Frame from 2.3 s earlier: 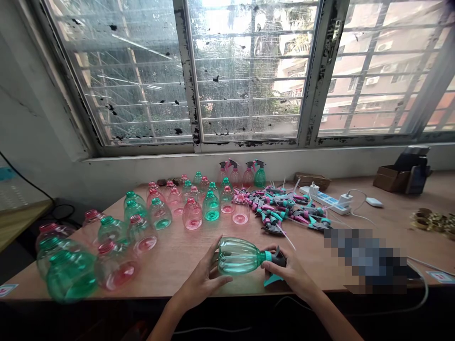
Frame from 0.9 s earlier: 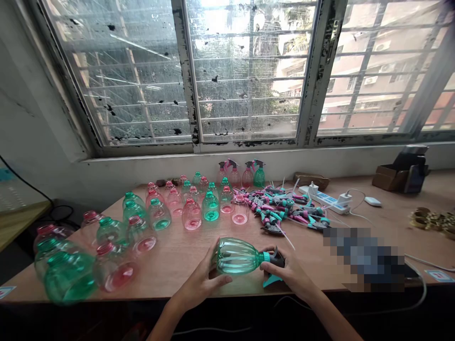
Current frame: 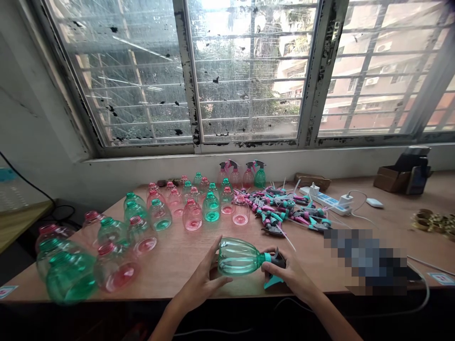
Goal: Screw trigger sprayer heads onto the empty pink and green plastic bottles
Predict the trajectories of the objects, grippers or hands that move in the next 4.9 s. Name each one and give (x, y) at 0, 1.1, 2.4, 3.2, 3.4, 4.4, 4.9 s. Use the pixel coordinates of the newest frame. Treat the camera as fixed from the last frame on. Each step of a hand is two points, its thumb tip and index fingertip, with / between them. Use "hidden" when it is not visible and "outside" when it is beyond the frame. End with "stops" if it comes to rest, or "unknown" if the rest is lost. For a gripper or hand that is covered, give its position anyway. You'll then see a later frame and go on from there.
left hand: (232, 279)/(220, 233) (233, 278)/(229, 239) (231, 283)/(224, 238) (231, 283)/(220, 235) (232, 284)/(220, 235) (232, 278)/(225, 239) (232, 281)/(221, 236)

